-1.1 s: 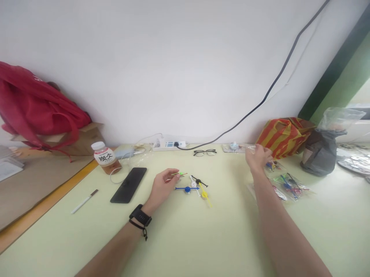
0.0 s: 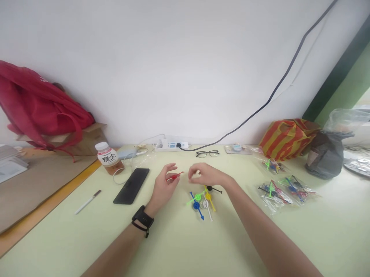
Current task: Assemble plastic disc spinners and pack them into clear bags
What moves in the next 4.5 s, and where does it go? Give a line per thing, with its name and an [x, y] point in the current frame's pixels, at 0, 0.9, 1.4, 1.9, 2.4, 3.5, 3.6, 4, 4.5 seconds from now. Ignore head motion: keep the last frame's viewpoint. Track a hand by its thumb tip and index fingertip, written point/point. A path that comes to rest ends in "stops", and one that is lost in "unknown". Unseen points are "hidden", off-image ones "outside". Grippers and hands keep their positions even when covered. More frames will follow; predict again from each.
red plastic arrow: [176, 175] [185, 171] [191, 184] [198, 189] stops
red plastic disc: [174, 177] [182, 172] [178, 183] stops
green plastic arrow: [195, 199] [195, 199] [195, 199] [196, 181] [187, 171] hidden hidden hidden hidden
green plastic disc: [198, 198] [198, 198] [198, 198] [195, 179] [186, 171] [185, 184] stops
blue plastic arrow: [197, 206] [197, 206] [197, 206] [197, 206] [197, 206] [185, 173] [185, 169] [189, 172] [192, 191]
blue plastic disc: [197, 205] [197, 205] [197, 205] [197, 205] [197, 205] [185, 175] [184, 173] [183, 182] [180, 192]
left hand: [181, 178]/[176, 166] [186, 180]/[184, 171] [179, 185]/[182, 184] [178, 175]/[181, 172] [186, 180]/[185, 181] [184, 177]/[186, 172] [184, 177]/[187, 173] [184, 186]/[182, 187] [181, 194]/[183, 186]
right hand: [190, 183]/[189, 182] [186, 177]/[186, 175] [196, 190]/[192, 188] [200, 183]/[198, 181] [188, 174]/[187, 175] [184, 173]/[185, 174] [185, 174]/[184, 173] [187, 177]/[185, 176] [191, 187]/[189, 182]

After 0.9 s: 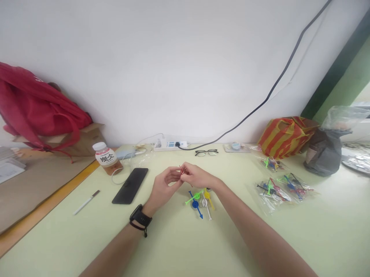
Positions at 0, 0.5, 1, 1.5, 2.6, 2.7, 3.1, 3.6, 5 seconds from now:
red plastic arrow: [182, 170] [188, 183] [195, 189] stops
red plastic disc: [180, 172] [176, 182] stops
green plastic arrow: [195, 197] [195, 197] [195, 180] [185, 170] hidden hidden hidden hidden hidden
green plastic disc: [197, 196] [197, 196] [194, 178] [185, 171] [183, 183] stops
blue plastic arrow: [196, 205] [196, 205] [196, 205] [196, 205] [183, 172] [183, 169] [187, 171] [190, 190] [189, 189]
blue plastic disc: [195, 204] [195, 204] [195, 204] [195, 204] [183, 174] [182, 172] [181, 182] [178, 191] hidden
black plastic arrow: [207, 186] [207, 186] [207, 186] hidden hidden hidden hidden hidden [185, 168]
black plastic disc: [207, 186] [207, 186] [207, 186] [207, 186] hidden hidden hidden hidden [185, 171]
left hand: [184, 179]/[182, 171] [178, 185]/[180, 183] [176, 174]/[179, 171] [184, 179]/[184, 180] [182, 177]/[184, 171] [182, 176]/[185, 172] [183, 186]/[180, 187] [179, 193]/[181, 185] [183, 178]/[183, 168]
right hand: [184, 176]/[184, 174] [194, 189]/[191, 187] [198, 182]/[196, 180] [186, 173]/[185, 174] [183, 172]/[183, 173] [183, 173]/[182, 173] [186, 176]/[184, 175] [190, 187]/[188, 181] [189, 175]/[186, 171]

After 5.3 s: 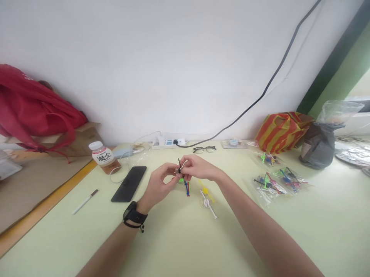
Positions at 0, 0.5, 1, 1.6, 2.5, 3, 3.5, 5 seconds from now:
black plastic arrow: [180, 168] [193, 187] stops
black plastic disc: [179, 170] [182, 188] [181, 184] stops
yellow plastic arrow: [206, 192] [206, 192] [207, 194] [200, 170] [200, 183] [199, 184] [199, 184] [195, 177]
yellow plastic disc: [205, 191] [205, 191] [205, 192] [201, 170] [176, 195] [174, 193] [173, 190] [172, 189]
white plastic arrow: [209, 205] [209, 205] [209, 205] [209, 205] [209, 205] [211, 200] [187, 164] [202, 191]
white plastic disc: [206, 202] [206, 202] [206, 202] [206, 202] [206, 202] [195, 184] [185, 168] [179, 189]
left hand: [180, 176]/[181, 170] [183, 191]/[185, 189] [173, 185]/[177, 178] [180, 183]/[183, 174] [180, 199]/[178, 196] [181, 193]/[186, 178] [182, 176]/[184, 167] [184, 191]/[187, 183]
right hand: [184, 173]/[182, 170] [187, 172]/[186, 167] [204, 193]/[207, 187] [201, 177]/[200, 174] [197, 182]/[201, 178] [205, 205]/[207, 199] [182, 170]/[185, 167] [196, 181]/[195, 173]

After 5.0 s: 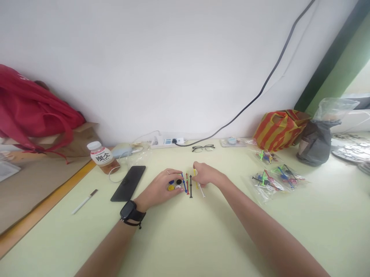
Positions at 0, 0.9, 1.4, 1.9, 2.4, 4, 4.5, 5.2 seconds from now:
clear plastic bag: [265, 156] [265, 156] [265, 156] [265, 156] [265, 156] hidden [204, 153] [211, 158]
white plastic arrow: [201, 189] [187, 192] hidden hidden hidden hidden hidden hidden
left hand: [183, 189]/[186, 182] [183, 185]/[187, 173] [187, 200]/[187, 172] [189, 195]/[188, 173] [180, 193]/[176, 166] [213, 168]/[212, 161] [205, 157]/[198, 155] [207, 158]/[203, 152]
right hand: [195, 179]/[193, 172] [186, 181]/[184, 177] [209, 172]/[205, 169] [198, 175]/[193, 170] [185, 209]/[179, 167] unknown

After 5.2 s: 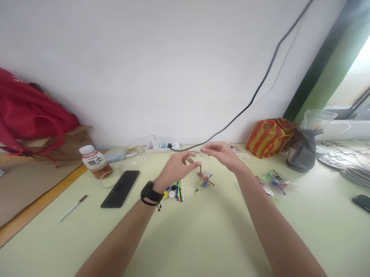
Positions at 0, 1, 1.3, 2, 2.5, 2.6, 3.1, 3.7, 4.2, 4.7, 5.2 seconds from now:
clear plastic bag: [202, 165] [240, 151] [240, 153] [238, 156] [238, 156] [238, 156] [238, 156] [238, 156] hidden hidden hidden
blue plastic arrow: hidden hidden hidden [189, 174] [187, 167] [186, 168] [187, 169] [189, 162] [204, 186] stops
blue plastic disc: hidden hidden hidden hidden [182, 167] [182, 168] [184, 169] [186, 162] [189, 181] [187, 182] [184, 184]
red plastic arrow: hidden [208, 181] [208, 181] [208, 181] [208, 181] [208, 181] [208, 181] [208, 181] [209, 182] [209, 182] [214, 175]
red plastic disc: hidden [208, 180] [208, 180] [208, 180] [208, 180] [208, 180] [208, 180] [208, 180] [208, 181] [209, 182] [211, 172]
green plastic spinner: hidden [204, 186] [204, 186] [204, 186] [204, 205] [214, 199] [226, 194] stops
left hand: [200, 164]/[197, 158] [206, 188]/[206, 185] [206, 186]/[208, 180] [194, 180]/[195, 178] [184, 168]/[187, 163] [186, 171]/[188, 165] [191, 165]/[189, 169] [189, 160]/[189, 159] [192, 185]/[193, 181] [188, 186]/[189, 178] [185, 191]/[183, 181]
right hand: [202, 150]/[201, 153] [245, 149]/[245, 149] [221, 153]/[219, 154] [207, 174]/[206, 173] [206, 206]/[204, 202] [214, 200]/[213, 196] [188, 170]/[190, 166] [190, 162]/[187, 160] [199, 179]/[196, 175] [210, 182]/[209, 179] [214, 173]/[210, 172]

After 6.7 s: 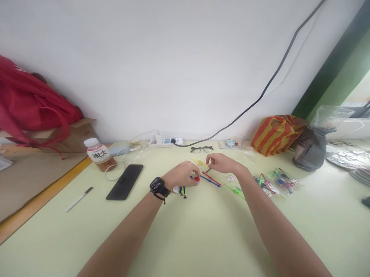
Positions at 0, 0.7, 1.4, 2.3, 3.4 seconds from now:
black plastic arrow: [208, 169] [210, 159] [200, 149] [214, 174] [215, 182]
black plastic disc: hidden [209, 158] [199, 149] [196, 190] hidden
left hand: [198, 182]/[200, 180] [201, 169]/[202, 163] [201, 153]/[201, 147] [193, 195]/[199, 193] [196, 187]/[202, 181]
right hand: [212, 168]/[208, 167] [212, 159]/[210, 159] [200, 149]/[199, 150] [214, 177]/[213, 174] [202, 167]/[199, 166]

